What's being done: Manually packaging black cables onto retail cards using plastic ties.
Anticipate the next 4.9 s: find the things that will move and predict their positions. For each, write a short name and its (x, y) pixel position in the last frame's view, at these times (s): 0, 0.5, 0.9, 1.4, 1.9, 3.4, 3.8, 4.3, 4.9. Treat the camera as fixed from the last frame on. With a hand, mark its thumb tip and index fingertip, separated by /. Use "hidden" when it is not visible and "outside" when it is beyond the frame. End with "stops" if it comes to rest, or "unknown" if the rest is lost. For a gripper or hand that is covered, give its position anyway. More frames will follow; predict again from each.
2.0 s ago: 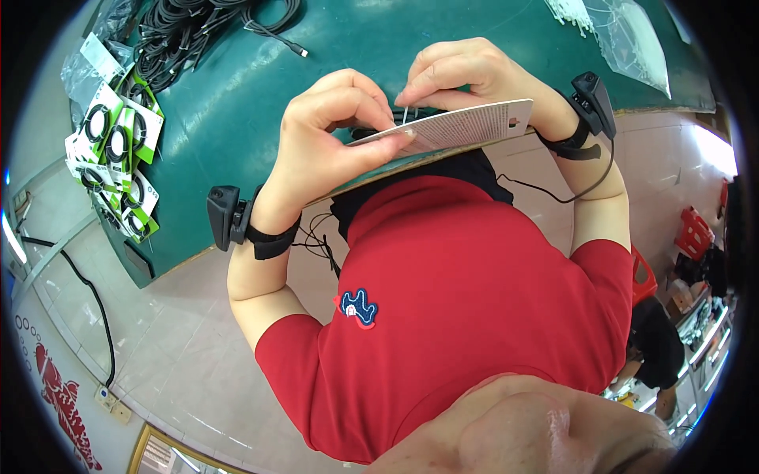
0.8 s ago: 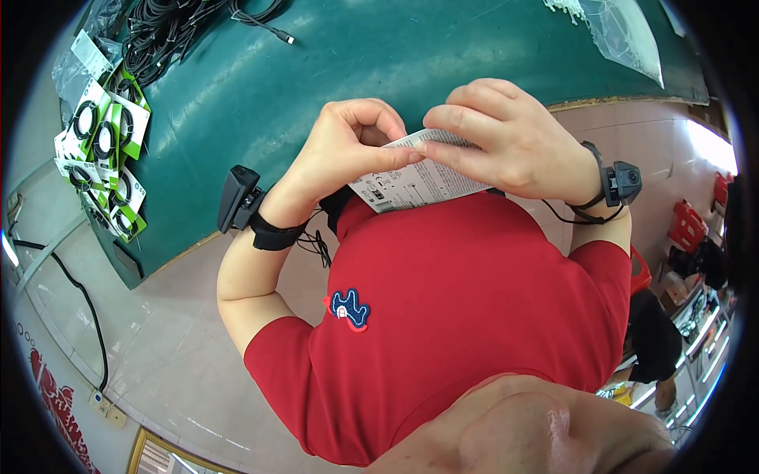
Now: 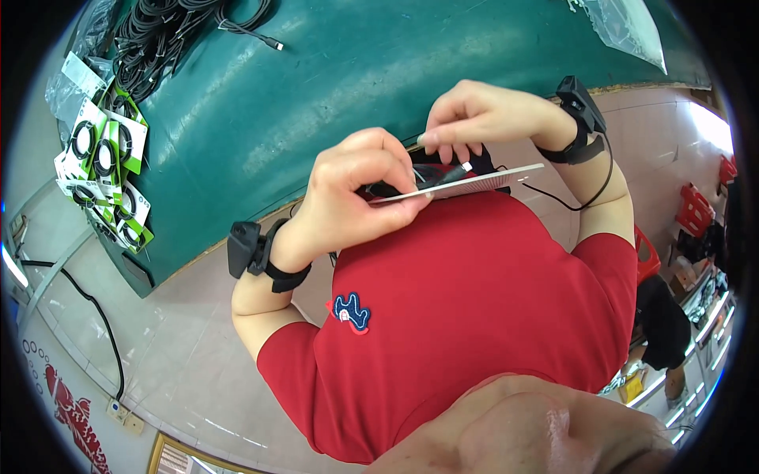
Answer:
green and white retail card: (457, 186) (462, 217) (462, 219) (459, 199) (450, 189) (451, 173) (450, 173) (447, 167) (447, 174)
coiled black cable: (421, 178) (417, 199) (417, 201) (416, 174) (416, 175) hidden hidden hidden hidden
white plastic zip tie: (419, 174) (411, 177) (430, 194) (424, 189) (423, 179) (428, 152) (428, 150) hidden hidden
left hand: (416, 198)/(407, 190) (417, 232)/(417, 229) (416, 236)/(418, 234) (409, 206)/(405, 201) (410, 194)/(404, 189) (422, 176)/(408, 166) (418, 176)/(403, 165) (426, 159)/(414, 148) (426, 163)/(414, 152)
right hand: (426, 136)/(430, 148) (421, 185)/(424, 177) (416, 185)/(422, 177) (437, 173)/(437, 174) (436, 158)/(438, 161) (442, 160)/(435, 142) (441, 146)/(436, 133) (451, 142)/(436, 134) (455, 148)/(440, 156)

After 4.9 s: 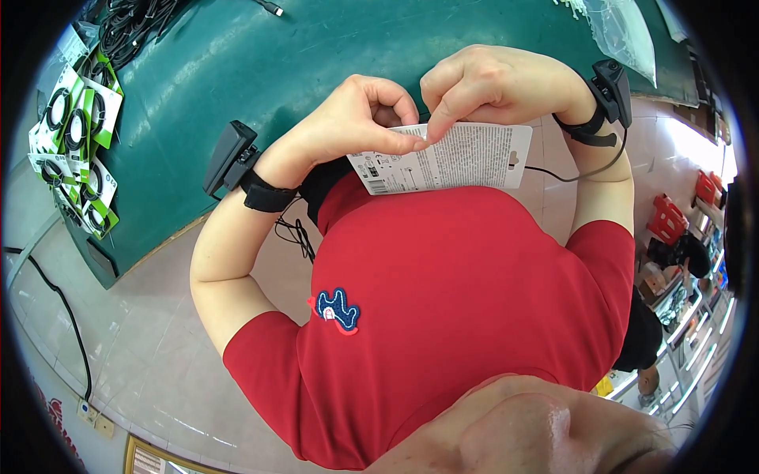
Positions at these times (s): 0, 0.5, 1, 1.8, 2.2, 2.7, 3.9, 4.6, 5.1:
green and white retail card: (441, 159) (441, 156) (441, 156) (419, 158) (419, 154) (449, 202) (440, 182) (441, 182) (440, 157)
coiled black cable: hidden hidden hidden hidden hidden (391, 159) (384, 132) (384, 129) (401, 133)
white plastic zip tie: hidden (426, 121) (421, 137) hidden hidden (407, 136) (414, 167) (416, 168) (414, 143)
left hand: (421, 145)/(408, 134) (414, 156)/(402, 145) (413, 158)/(396, 149) (405, 138)/(392, 130) (406, 140)/(390, 133) (392, 215)/(392, 207) (390, 187)/(390, 181) (394, 186)/(392, 182) (394, 157)/(389, 149)
right hand: (454, 131)/(437, 138) (432, 136)/(424, 124) (439, 142)/(437, 128) (457, 143)/(425, 127) (456, 145)/(427, 126) (446, 128)/(437, 123) (438, 147)/(430, 142) (445, 162)/(430, 147) (432, 131)/(430, 125)

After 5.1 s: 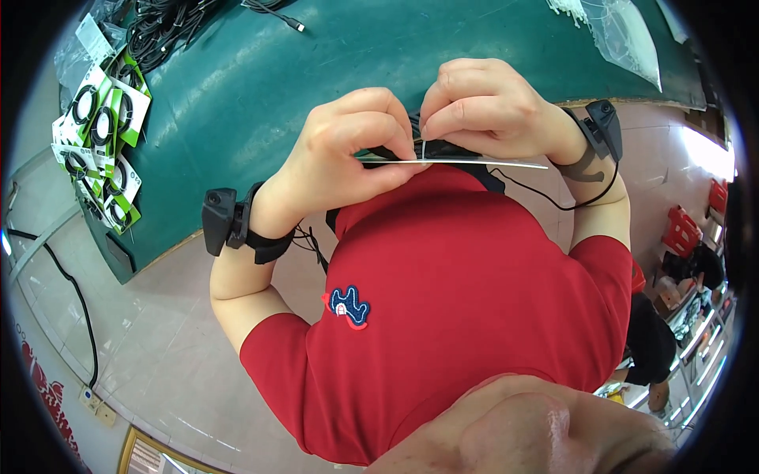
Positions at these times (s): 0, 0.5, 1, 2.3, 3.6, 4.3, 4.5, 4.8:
green and white retail card: (448, 162) (448, 158) (448, 163) (449, 184) (390, 91) (409, 78) (414, 91) (423, 99)
coiled black cable: (412, 140) (410, 137) (401, 143) (409, 139) (372, 85) (347, 74) (361, 86) (372, 95)
white plastic zip tie: (423, 149) (421, 147) (417, 152) (416, 172) (388, 88) (376, 94) (387, 107) (393, 116)
left hand: (406, 162)/(400, 154) (405, 162)/(397, 155) (407, 165)/(399, 158) (405, 184)/(400, 176) (381, 102)/(369, 99) (380, 112)/(370, 112) (384, 123)/(380, 124) (389, 133)/(383, 131)
right hand: (440, 138)/(438, 132) (437, 134)/(434, 130) (431, 142)/(428, 138) (438, 167)/(431, 158) (432, 115)/(402, 105) (415, 145)/(404, 116) (414, 135)/(400, 109) (421, 138)/(407, 117)

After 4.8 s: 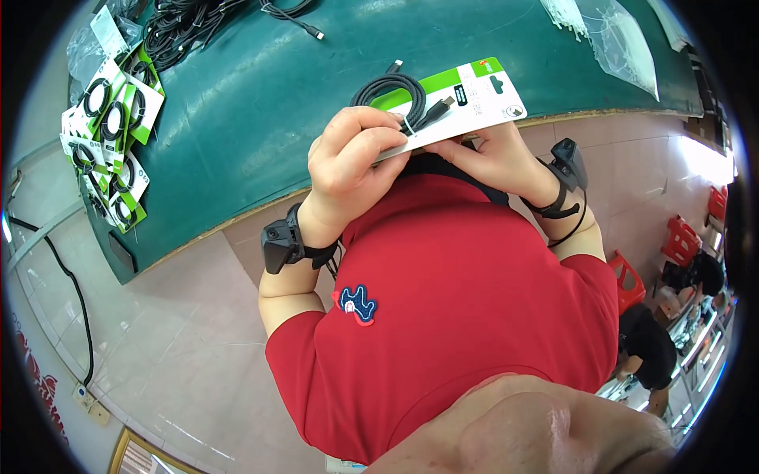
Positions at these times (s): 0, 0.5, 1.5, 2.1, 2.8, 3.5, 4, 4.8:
green and white retail card: (436, 109) (437, 101) (427, 71) (429, 74) (441, 89) (442, 84) (428, 95) (420, 92)
coiled black cable: (389, 103) (394, 97) (381, 91) (384, 87) (387, 82) (389, 78) (408, 92) (410, 90)
white plastic zip tie: (407, 124) (407, 116) (399, 110) (398, 118) (416, 124) (413, 105) (432, 117) (428, 121)
left hand: (403, 140)/(399, 138) (400, 132)/(398, 123) (384, 117)/(401, 106) (388, 120)/(392, 110) (406, 121)/(404, 116) (400, 127)/(408, 127) (416, 139)/(422, 130) (419, 131)/(423, 120)
right hand: (433, 146)/(420, 126) (433, 126)/(423, 115) (416, 130)/(409, 121) (409, 136)/(408, 129) (431, 149)/(431, 142) (428, 127)/(418, 104) (522, 100)/(515, 82) (443, 130)/(437, 107)

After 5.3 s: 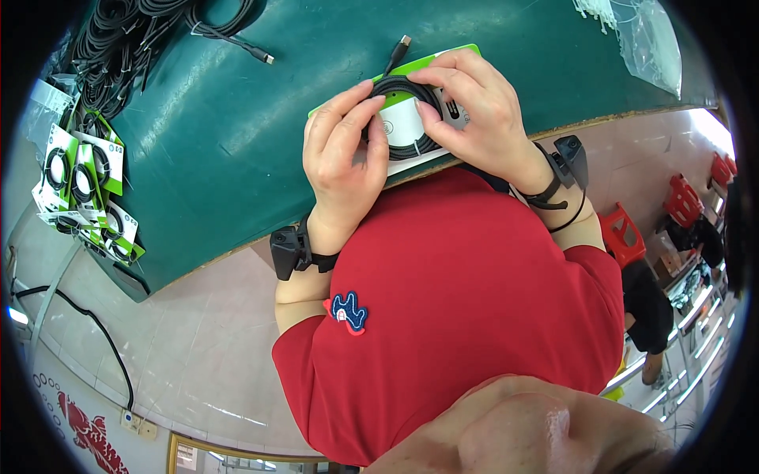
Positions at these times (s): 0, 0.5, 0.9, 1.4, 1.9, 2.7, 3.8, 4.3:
green and white retail card: (403, 114) (400, 116) (398, 119) (399, 133) (412, 176) (434, 189) stops
coiled black cable: (401, 117) (402, 122) (400, 124) (402, 130) (417, 170) (422, 191) stops
white plastic zip tie: (417, 147) (418, 149) (419, 151) (423, 156) (438, 191) (438, 213) stops
left hand: (375, 118)/(380, 98) (374, 116)/(382, 95) (374, 111)/(378, 92) (380, 121)/(374, 91) (396, 154)/(389, 126) (400, 177)/(401, 157) (405, 180)/(409, 163) (401, 179)/(406, 162)
right hand: (425, 105)/(411, 72) (419, 101)/(399, 72) (415, 98)/(400, 77) (417, 103)/(403, 87) (424, 142)/(415, 127) (455, 143)/(461, 126) outside outside

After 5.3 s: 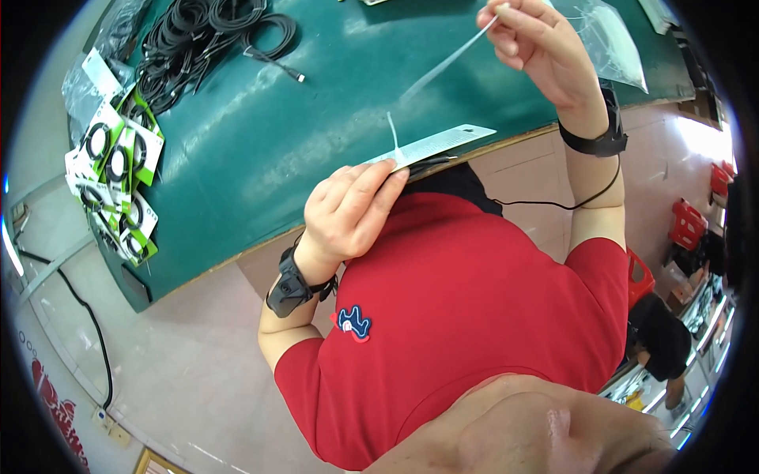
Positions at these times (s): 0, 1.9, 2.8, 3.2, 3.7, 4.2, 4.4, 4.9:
green and white retail card: (417, 150) (416, 168) (413, 156) (415, 159) (414, 166) (417, 154) (417, 147) (423, 178)
coiled black cable: (425, 165) (438, 191) (425, 172) (429, 180) (434, 190) (414, 169) (413, 160) (415, 190)
white plastic zip tie: (394, 133) (398, 145) (391, 133) (393, 133) (394, 140) (406, 166) (410, 178) (422, 208)
white plastic zip tie: (451, 57) hidden (404, 119) (404, 121) (400, 125) (403, 194) (401, 190) (399, 150)
left hand: (384, 181)/(395, 168) (391, 212)/(403, 198) (383, 191)/(399, 178) (385, 196)/(394, 189) (390, 207)/(396, 200) (381, 186)/(384, 177) (379, 176)/(383, 170) (393, 179)/(394, 168)

